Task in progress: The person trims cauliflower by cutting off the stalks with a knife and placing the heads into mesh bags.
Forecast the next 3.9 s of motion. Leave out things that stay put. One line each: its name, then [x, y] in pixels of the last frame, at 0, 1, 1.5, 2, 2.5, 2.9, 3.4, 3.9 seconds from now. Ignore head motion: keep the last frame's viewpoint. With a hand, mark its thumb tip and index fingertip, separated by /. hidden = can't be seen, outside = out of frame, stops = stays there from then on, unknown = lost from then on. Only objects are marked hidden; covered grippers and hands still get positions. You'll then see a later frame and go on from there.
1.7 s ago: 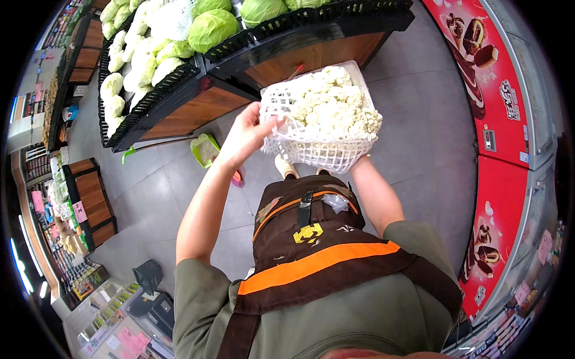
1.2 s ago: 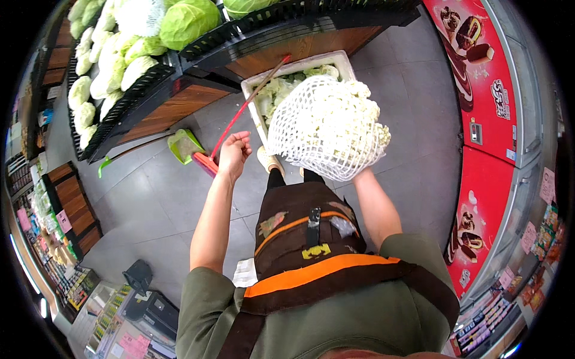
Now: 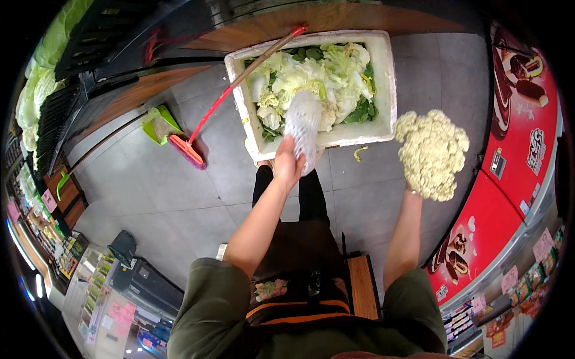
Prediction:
white foam mesh sleeve: [304, 127] [290, 104] [302, 97] [302, 97] [302, 97] [302, 97] [302, 97] hidden
small cauliflower floret: hidden hidden [268, 155] [228, 250] [170, 324] [168, 328] [146, 316] [104, 285]
left hand: [287, 136]/[296, 135] [264, 99]/[262, 95] [258, 142]/[255, 153] [220, 255]/[222, 238] [181, 329]/[180, 325] [174, 331]/[173, 328] [149, 320]/[150, 314] [105, 288]/[108, 285]

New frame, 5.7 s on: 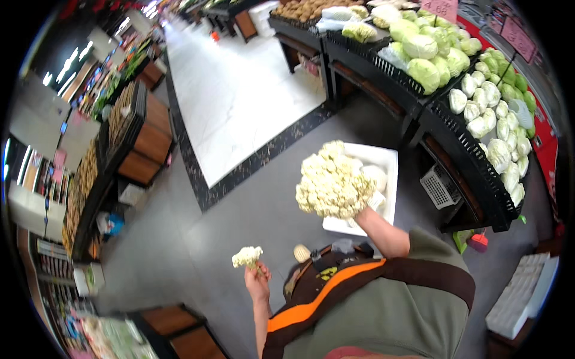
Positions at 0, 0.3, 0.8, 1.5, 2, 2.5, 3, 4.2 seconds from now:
bare cauliflower head: hidden hidden hidden [367, 1] [377, 20] [380, 36] stops
small cauliflower floret: [248, 258] [234, 183] [278, 77] [340, 28] [346, 50] [345, 41] [345, 36] [345, 36]
left hand: [256, 267]/[262, 262] [236, 198]/[240, 195] [277, 89]/[282, 88] [333, 32]/[338, 34] [340, 50]/[342, 53] [338, 41]/[343, 42] [332, 34]/[338, 34] [363, 36]/[368, 35]

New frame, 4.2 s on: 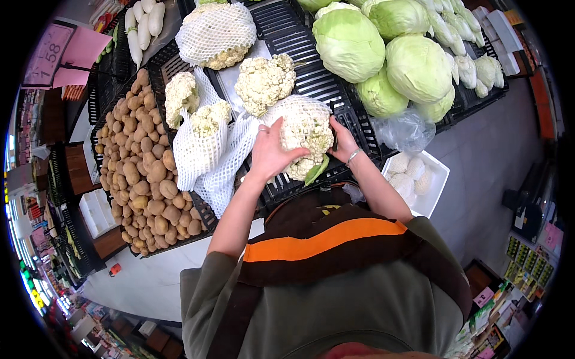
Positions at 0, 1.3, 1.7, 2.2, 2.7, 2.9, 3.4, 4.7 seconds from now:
cauliflower head in mesh sleeve: [303, 133] [256, 132] [254, 128] [253, 127] [252, 126] [256, 128] [256, 128] [294, 144]
small dark knife: hidden hidden hidden [293, 130] [290, 120] [297, 118] [304, 114] [304, 108]
green cauliflower leaf stalks: [316, 171] [256, 169] [255, 160] [253, 160] [253, 160] [256, 161] [251, 154] hidden
left hand: [304, 148]/[276, 122] [229, 120]/[240, 119] [222, 119]/[236, 117] [222, 118]/[231, 116] [221, 117]/[231, 117] [221, 122]/[229, 123] [219, 138]/[228, 133] [295, 125]/[282, 130]
right hand: [332, 116]/[317, 120] [266, 144]/[266, 131] [280, 135]/[273, 136] [274, 139]/[285, 144] [271, 141]/[284, 136] [281, 129]/[293, 132] [287, 121]/[293, 124] [302, 128]/[313, 126]

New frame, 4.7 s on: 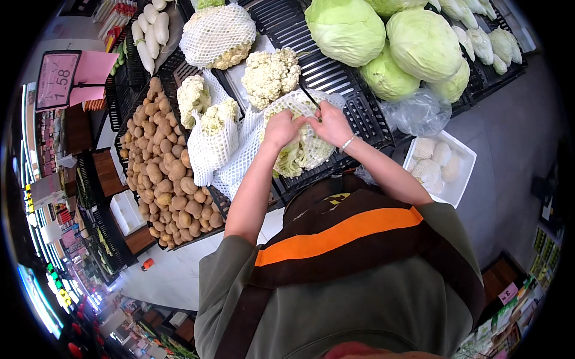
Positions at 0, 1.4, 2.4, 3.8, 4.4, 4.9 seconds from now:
small dark knife: [310, 98] [289, 141] [297, 135] [295, 124] [295, 129] [285, 151]
green cauliflower leaf stalks: hidden [263, 131] [270, 128] [272, 126] [277, 128] [249, 145]
left hand: [304, 116]/[292, 121] [269, 136]/[269, 141] [280, 136]/[277, 137] [283, 136]/[279, 140] [284, 135]/[285, 142] [258, 153]/[264, 158]
right hand: [310, 118]/[321, 115] [300, 149]/[303, 123] [313, 135]/[297, 119] [309, 133]/[301, 122] [310, 137]/[299, 129] [303, 164]/[293, 151]

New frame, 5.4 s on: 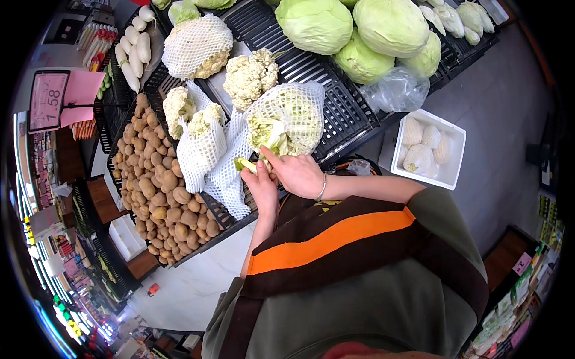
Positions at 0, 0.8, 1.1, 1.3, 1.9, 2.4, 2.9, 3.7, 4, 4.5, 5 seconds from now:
cauliflower head in mesh sleeve: [287, 120] [285, 124] [288, 122] [285, 124] [280, 126] [280, 128] [281, 127] [280, 122] [257, 115] [282, 124] [296, 115]
small dark knife: hidden hidden hidden hidden [290, 110] [292, 111] [303, 107] [322, 67] [332, 46] hidden hidden
green cauliflower leaf stalks: [246, 165] [236, 120] [267, 124] [273, 128] [274, 126] [262, 150] [245, 168] [248, 148] [258, 178] [288, 179] [293, 171]
left hand: [259, 161]/[257, 163] [234, 132]/[240, 125] [284, 135]/[264, 122] [283, 141]/[266, 128] [265, 135]/[261, 131] [262, 130]/[264, 128] [255, 140]/[258, 139] [265, 117]/[261, 114] [244, 114]/[259, 109] [274, 124]/[289, 121] [293, 118]/[306, 118]
right hand: [278, 173]/[267, 151] [318, 110]/[333, 116] [310, 111]/[322, 116] [299, 126]/[319, 114] [298, 130]/[303, 117] [303, 127]/[302, 111] [305, 128]/[313, 104] [303, 100]/[309, 89] [311, 69]/[310, 58] [309, 112]/[316, 98] [325, 111]/[334, 99]

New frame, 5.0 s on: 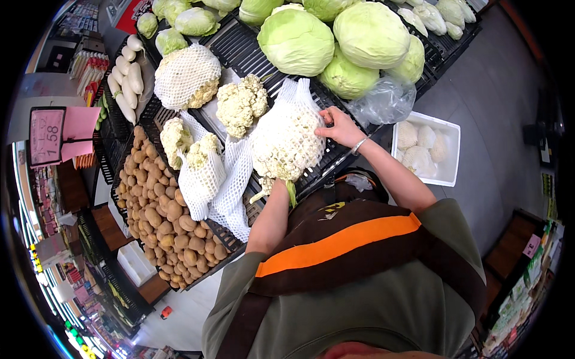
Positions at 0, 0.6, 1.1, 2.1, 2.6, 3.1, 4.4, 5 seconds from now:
cauliflower head in mesh sleeve: [288, 137] [289, 137] [284, 136] [292, 141] [296, 140] [297, 139] [296, 141] [275, 141]
small dark knife: hidden hidden [298, 143] [313, 143] [316, 130] [319, 134] [324, 126] [269, 166]
green cauliflower leaf stalks: [291, 192] [281, 197] [275, 218] [285, 109] [292, 99] [292, 98] [296, 106] [267, 181]
left hand: [286, 140]/[298, 140] [284, 157]/[292, 162] [281, 186]/[292, 194] [293, 119]/[286, 116] [297, 110]/[287, 113] [297, 109]/[284, 111] [304, 122]/[292, 114] [255, 153]/[259, 151]
right hand: [315, 132]/[323, 118] [321, 129]/[327, 117] [306, 159]/[310, 142] [322, 149]/[317, 140] [323, 139]/[315, 122] [325, 142]/[317, 126] [331, 136]/[322, 120] [281, 169]/[262, 159]

